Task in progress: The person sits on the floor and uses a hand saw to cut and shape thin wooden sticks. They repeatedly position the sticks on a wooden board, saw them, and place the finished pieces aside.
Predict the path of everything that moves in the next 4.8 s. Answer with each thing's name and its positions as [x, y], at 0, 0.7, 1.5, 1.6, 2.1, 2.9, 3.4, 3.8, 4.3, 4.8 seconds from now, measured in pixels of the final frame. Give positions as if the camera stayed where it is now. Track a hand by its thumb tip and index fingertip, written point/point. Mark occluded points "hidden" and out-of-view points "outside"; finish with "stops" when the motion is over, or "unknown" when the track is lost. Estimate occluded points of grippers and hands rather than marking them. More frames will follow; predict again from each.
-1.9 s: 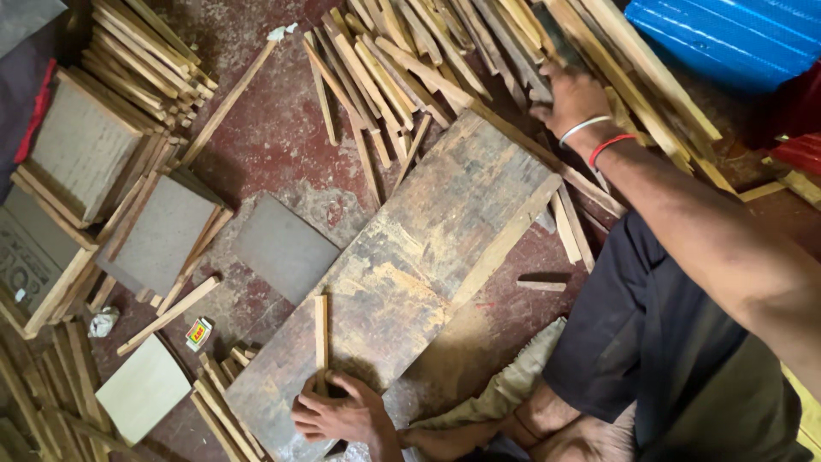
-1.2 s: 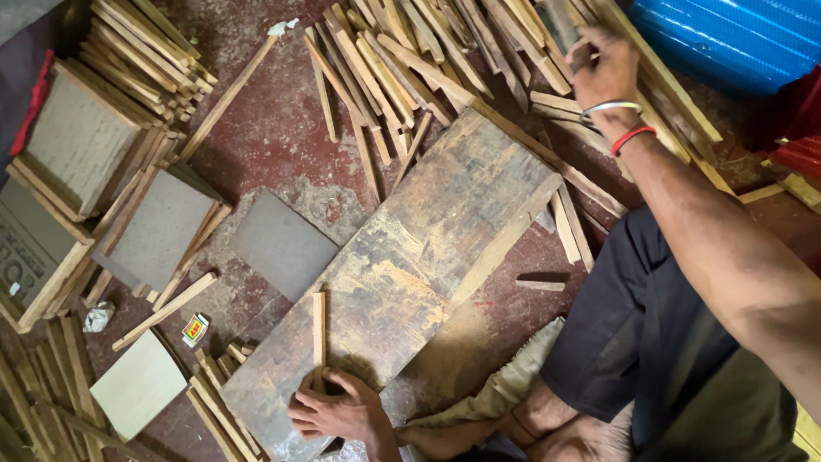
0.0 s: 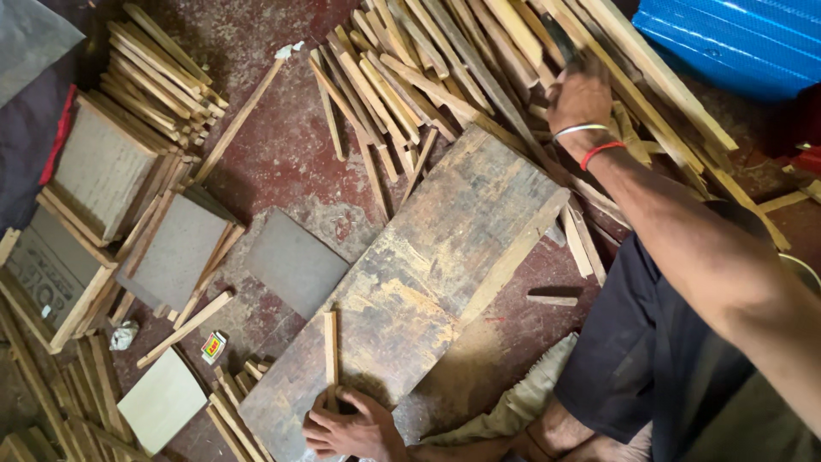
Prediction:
short wooden stick: [331, 361] [332, 355] [336, 346] [332, 349] [335, 354] [358, 319] [412, 320] [416, 305] [414, 299] [415, 296]
long wooden stick: hidden [507, 39] [506, 58] [518, 47] [534, 43] [304, 232] [309, 354] [310, 365] [317, 370] [325, 375]
left hand: [339, 387]/[330, 398] [341, 383]/[331, 396] [341, 379]/[333, 391] [344, 381]/[332, 394] [344, 383]/[333, 397] [372, 361]/[349, 356] [401, 341]/[390, 335] [399, 330]/[387, 325] [392, 321]/[373, 311] [390, 323]/[377, 312]
right hand: [554, 81]/[570, 66] [540, 70]/[514, 89] [558, 120]/[532, 130] [567, 99]/[543, 107] [564, 81]/[558, 89] [496, 211]/[491, 200] [432, 273]/[419, 263] [451, 289]/[431, 262] [448, 283]/[437, 263] [450, 270]/[439, 255]

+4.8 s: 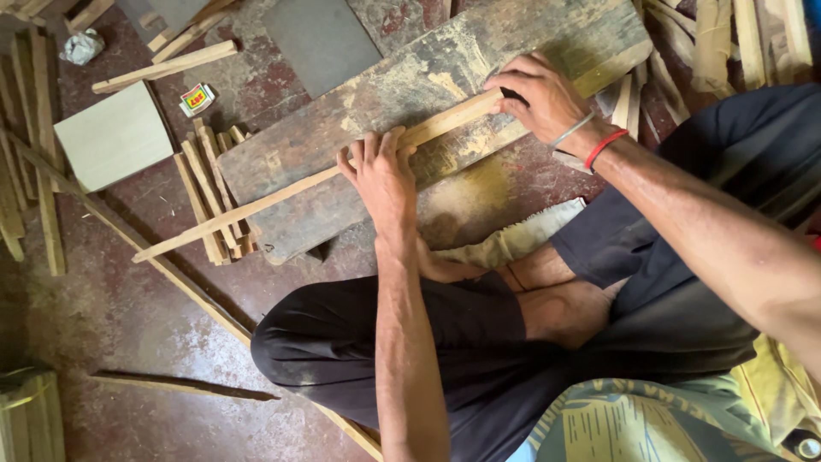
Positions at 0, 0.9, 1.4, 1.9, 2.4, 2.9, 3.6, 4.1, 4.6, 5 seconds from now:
short wooden stick: [446, 124] [429, 199] [429, 123] [393, 175] [392, 163] [395, 151] [397, 153] [397, 151] [405, 157] [402, 165]
long wooden stick: [317, 178] [335, 183] [432, 51] [472, 72] [461, 69] [443, 76] [450, 78] [451, 79] [467, 86] [477, 85]
hand saw with wooden handle: hidden hidden hidden hidden hidden hidden [554, 100] [545, 113] [543, 126] [472, 131]
left hand: [408, 146]/[399, 128] [423, 198]/[403, 202] [430, 130]/[420, 114] [400, 166]/[408, 148] [415, 152]/[406, 116] [417, 146]/[402, 107] [416, 159]/[406, 112] [415, 157]/[405, 110] [424, 166]/[417, 117] [424, 154]/[421, 120]
right hand: [494, 109]/[489, 87] [512, 220]/[510, 225] [489, 217]/[474, 216] [658, 77]/[661, 60] [606, 33]/[618, 17] [608, 63]/[624, 49] [576, 118]/[565, 120] [566, 134]/[554, 136] [554, 154]/[548, 146] [496, 153]/[486, 139]

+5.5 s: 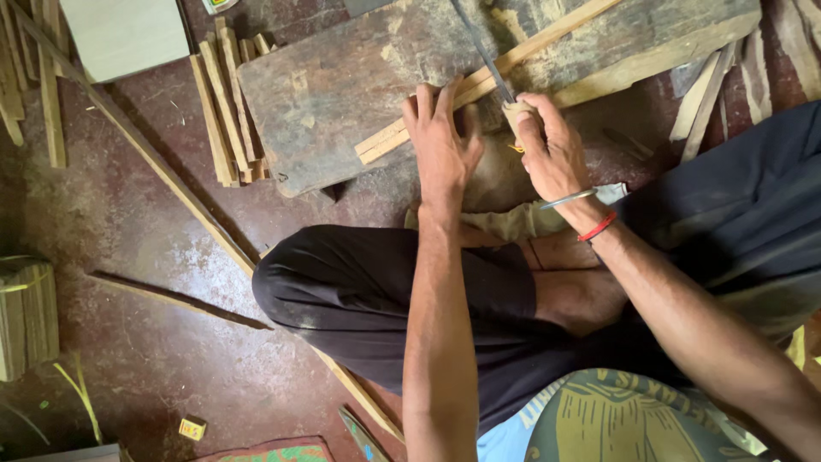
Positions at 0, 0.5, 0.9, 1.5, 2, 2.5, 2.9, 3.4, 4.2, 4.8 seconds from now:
short wooden stick: [427, 123] [427, 125] [430, 122] [430, 124] [426, 125] [429, 125] [427, 126] [420, 135] [440, 137] [442, 147]
long wooden stick: [523, 51] [520, 48] [519, 49] [520, 52] [517, 51] [519, 52] [515, 53] [516, 55] [534, 73] [535, 81]
hand saw with wooden handle: [505, 94] [504, 96] [510, 92] [513, 94] [510, 98] [507, 90] [503, 88] [502, 90] [519, 109] [522, 122]
left hand: [468, 109]/[458, 71] [464, 104]/[457, 78] [473, 111]/[461, 73] [471, 106]/[460, 82] [465, 102]/[462, 73] [476, 123]/[457, 79] [480, 128]/[454, 83] [484, 137]/[454, 95] [478, 132]/[449, 87] [464, 137]/[448, 90]
right hand: [521, 115]/[517, 101] [518, 120]/[517, 103] [520, 113]/[528, 119] [526, 117]/[533, 119] [523, 120]/[528, 129] [509, 104]/[516, 113] [510, 113]/[513, 121] [516, 112]/[519, 123] [511, 111]/[511, 116] [518, 137]/[521, 154]

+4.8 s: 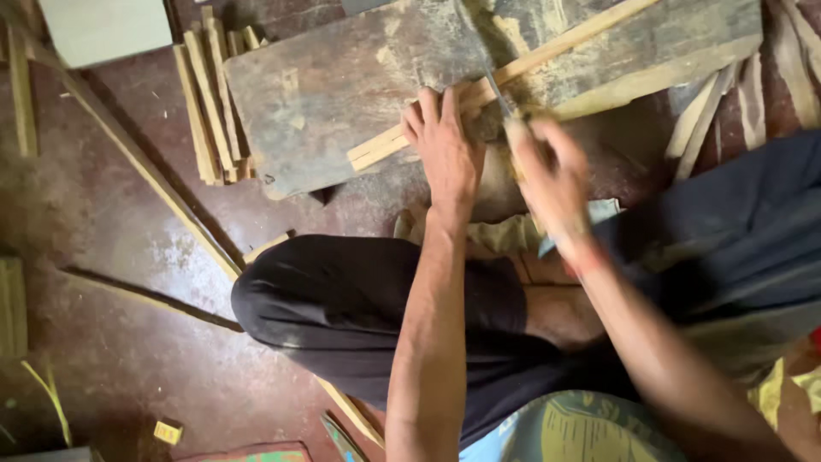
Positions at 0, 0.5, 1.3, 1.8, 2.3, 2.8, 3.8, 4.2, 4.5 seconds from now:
short wooden stick: [425, 133] [390, 118] [394, 137] [378, 147] [373, 136] [373, 134] [390, 122] [346, 124] [342, 125]
long wooden stick: [520, 65] [478, 41] [494, 57] [503, 56] [512, 49] [485, 58] [486, 43] [480, 53] [486, 57]
hand saw with wooden handle: [505, 109] [478, 81] [498, 110] [485, 125] [486, 125] [491, 121] [509, 108] [505, 116] [500, 120]
left hand: [448, 122]/[430, 74] [454, 127]/[427, 86] [425, 136]/[432, 87] [446, 129]/[432, 88] [449, 119]/[433, 84] [445, 95]/[433, 69] [367, 150]/[295, 102] [372, 143]/[279, 114] [374, 150]/[308, 92]
right hand: [502, 125]/[504, 141] [499, 117]/[505, 134] [511, 142]/[513, 152] [504, 152]/[501, 140] [504, 162]/[503, 151] [512, 147]/[512, 147] [534, 140]/[530, 148] [528, 147]/[523, 154] [524, 153]/[524, 159]

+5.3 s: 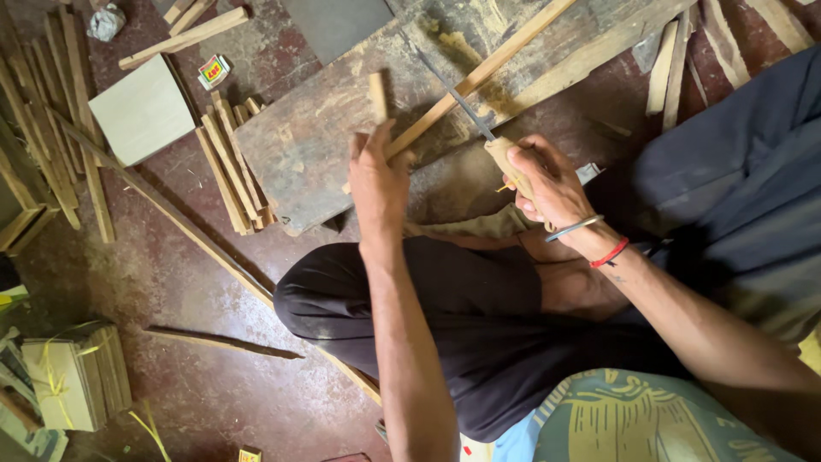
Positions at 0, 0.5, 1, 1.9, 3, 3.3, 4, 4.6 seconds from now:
long wooden stick: [472, 81] [473, 82] [482, 82] [487, 88] [472, 88] [469, 90] [465, 98] [469, 92]
hand saw with wooden handle: [485, 132] [488, 133] [490, 136] [493, 143] [490, 135] [490, 135] [464, 100] [464, 94]
left hand: [405, 155]/[387, 121] [410, 159]/[388, 116] [435, 138]/[415, 110] [451, 115]/[442, 113] [441, 117]/[434, 101] [440, 121]/[434, 106] [447, 143]/[440, 115] [454, 144]/[450, 125]
right hand: [513, 154]/[517, 162] [516, 155]/[518, 163] [515, 158]/[518, 165] [506, 162]/[511, 165] [500, 148]/[509, 156] [515, 153]/[514, 156] [474, 126]/[480, 128] [484, 128]/[491, 133]

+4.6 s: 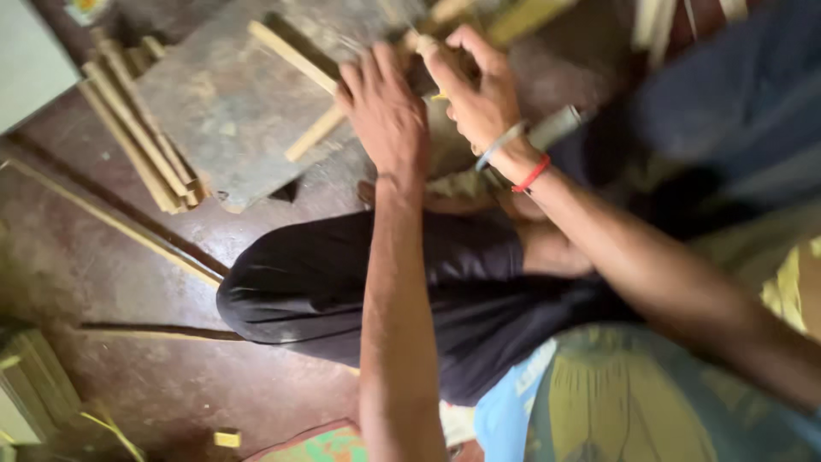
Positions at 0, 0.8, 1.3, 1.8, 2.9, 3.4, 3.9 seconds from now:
short wooden stick: [312, 71] [347, 89] [323, 87] [315, 82] [312, 71] [316, 89] [322, 75]
long wooden stick: [423, 28] [475, 47] [451, 36] [420, 51] [455, 8] [472, 8] [525, 35]
hand saw with wooden handle: [417, 33] [454, 68] [457, 106] [413, 42] [418, 39] [414, 56] [436, 81]
left hand: [409, 96]/[403, 72] [407, 91]/[407, 66] [395, 88]/[390, 42] [412, 106]/[393, 69] [404, 99]/[388, 72] [397, 88]/[394, 73] [405, 95]/[399, 68]
right hand: [444, 77]/[452, 83] [455, 80]/[457, 76] [452, 104]/[466, 120] [457, 99]/[462, 78] [446, 91]/[456, 88] [438, 83]/[440, 86] [451, 99]/[454, 105]

